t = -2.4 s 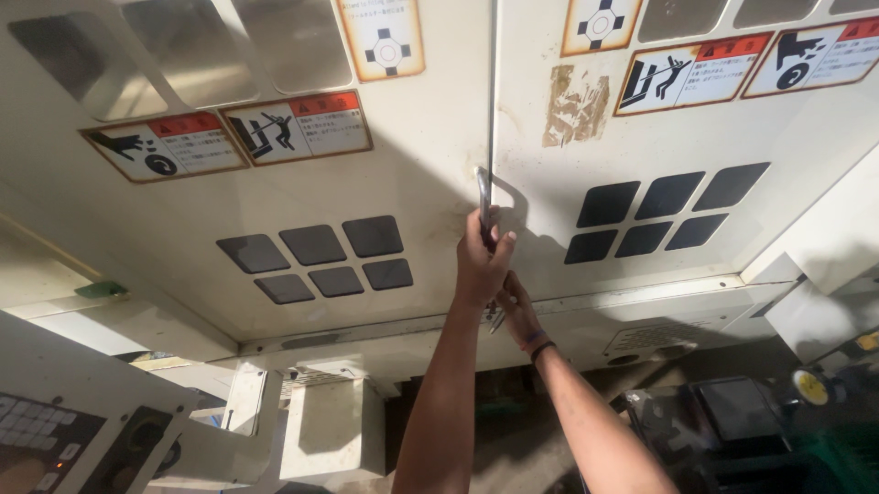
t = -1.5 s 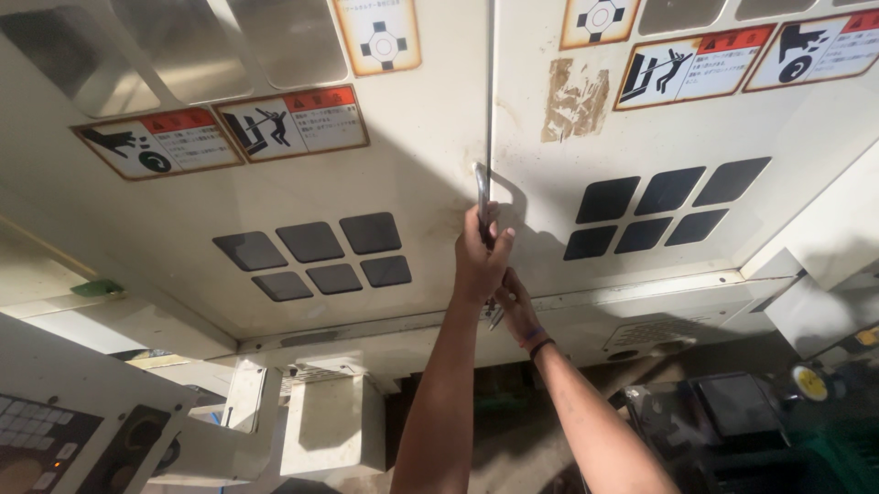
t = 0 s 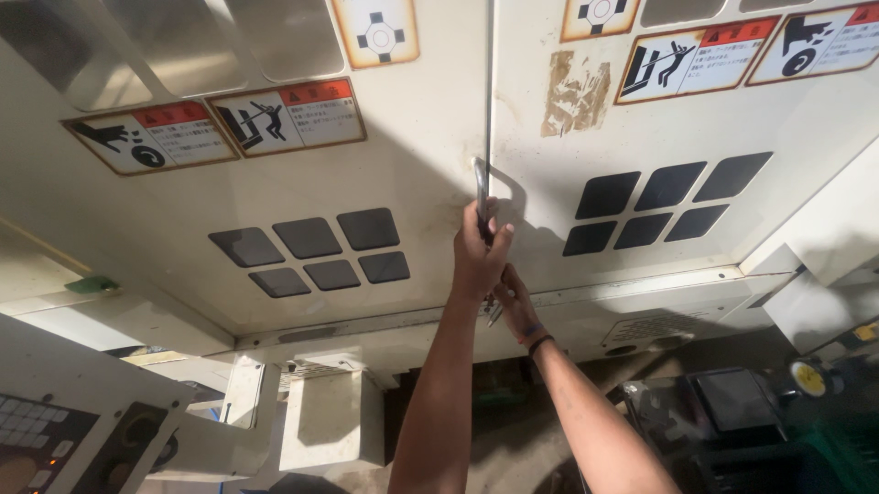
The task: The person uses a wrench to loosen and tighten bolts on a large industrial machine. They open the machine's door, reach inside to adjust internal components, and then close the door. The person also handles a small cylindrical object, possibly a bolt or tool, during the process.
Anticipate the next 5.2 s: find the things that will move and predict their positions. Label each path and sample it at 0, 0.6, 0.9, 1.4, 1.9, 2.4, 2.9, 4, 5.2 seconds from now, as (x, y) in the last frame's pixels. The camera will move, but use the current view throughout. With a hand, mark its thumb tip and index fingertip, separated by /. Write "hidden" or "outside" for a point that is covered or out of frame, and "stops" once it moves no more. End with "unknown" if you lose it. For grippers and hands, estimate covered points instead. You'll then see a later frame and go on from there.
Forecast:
left hand: (508, 227)/(493, 201) (508, 227)/(493, 201) (508, 227)/(494, 201) (507, 227)/(492, 201) (507, 227)/(492, 201) (508, 227)/(493, 200) (506, 227)/(480, 188) (500, 221)/(469, 183) (496, 195)/(489, 223)

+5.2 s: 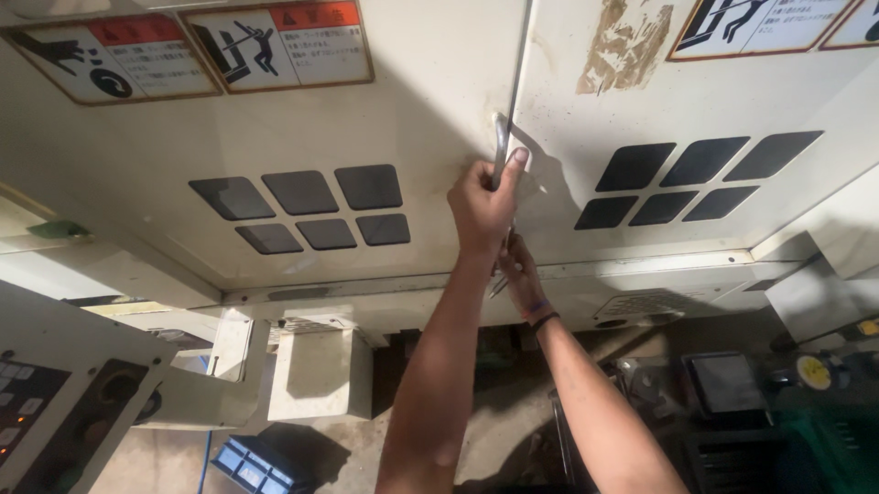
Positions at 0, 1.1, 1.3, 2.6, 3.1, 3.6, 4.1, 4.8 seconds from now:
left hand: (518, 155)/(506, 187) (537, 171)/(517, 183) (538, 173)/(510, 189) (534, 172)/(509, 185) (533, 176)/(508, 188) stops
right hand: (502, 249)/(495, 244) (496, 248)/(494, 244) (496, 247)/(492, 240) (497, 252)/(492, 234) (496, 254)/(494, 243) (495, 255)/(493, 245) (497, 257)/(496, 239) (507, 258)/(512, 232)

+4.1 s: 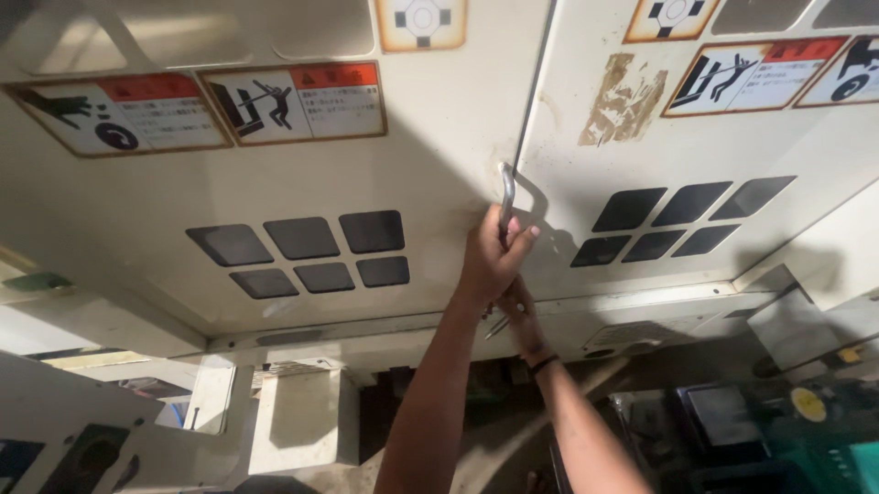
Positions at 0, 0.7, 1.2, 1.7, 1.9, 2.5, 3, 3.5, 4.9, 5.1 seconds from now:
small cylindrical metal shaft: (497, 327) (498, 324) (499, 322) (500, 324) (501, 327) (497, 327) (497, 329) (498, 325) (505, 311) (505, 317)
right hand: (495, 295)/(493, 278) (502, 295)/(505, 269) (496, 292)/(492, 270) (499, 298)/(496, 283) (499, 297)/(501, 288) (501, 296)/(502, 270) (500, 300)/(503, 274) (496, 295)/(494, 272) (492, 300)/(489, 299) (489, 303)/(491, 300)

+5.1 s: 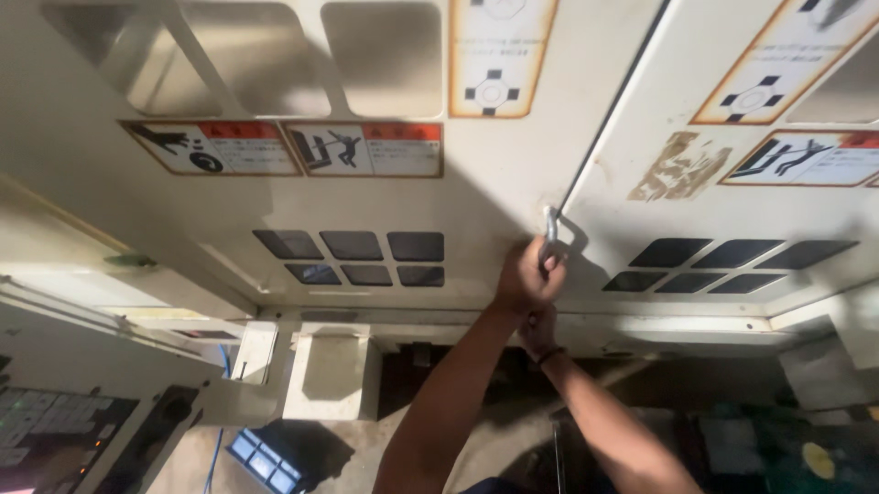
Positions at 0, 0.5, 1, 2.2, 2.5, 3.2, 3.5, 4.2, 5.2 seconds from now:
small cylindrical metal shaft: (530, 320) (530, 316) (522, 331) (524, 337) (525, 335) (524, 343) (524, 338) (526, 337) (527, 344)
right hand: (516, 304)/(519, 301) (523, 303)/(521, 293) (526, 305)/(523, 293) (529, 311)/(527, 292) (529, 313)/(525, 299) (527, 314)/(526, 294) (527, 315)/(528, 288) (527, 314)/(532, 283) (528, 322)/(528, 303)

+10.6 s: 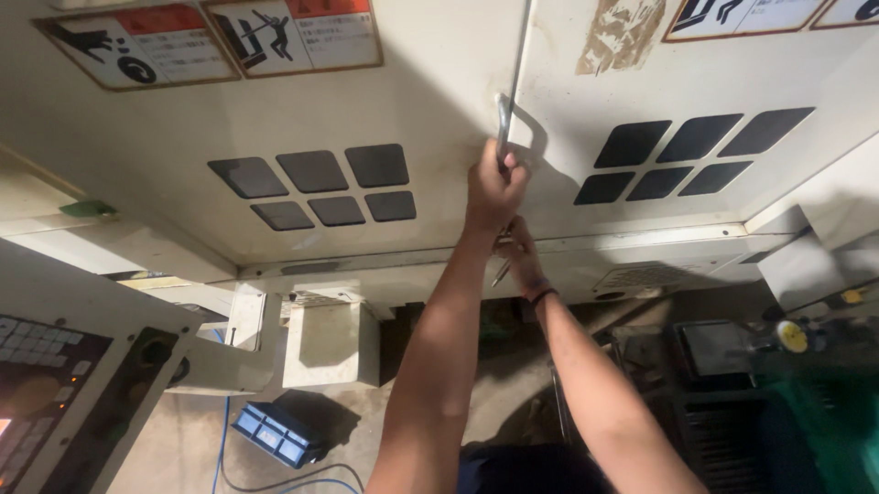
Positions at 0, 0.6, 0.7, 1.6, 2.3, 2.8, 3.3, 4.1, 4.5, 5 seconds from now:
left hand: (518, 164)/(509, 165) (520, 162)/(511, 164) (521, 162)/(511, 164) (521, 164)/(511, 165) (523, 164)/(513, 166) (531, 167)/(508, 141) (515, 168)/(496, 139) (518, 178)/(505, 147) stops
right hand: (501, 246)/(500, 228) (501, 247)/(499, 224) (500, 247)/(499, 225) (505, 248)/(502, 227) (506, 248)/(504, 222) (509, 239)/(514, 214) (507, 241)/(514, 219) (505, 246)/(510, 214) stops

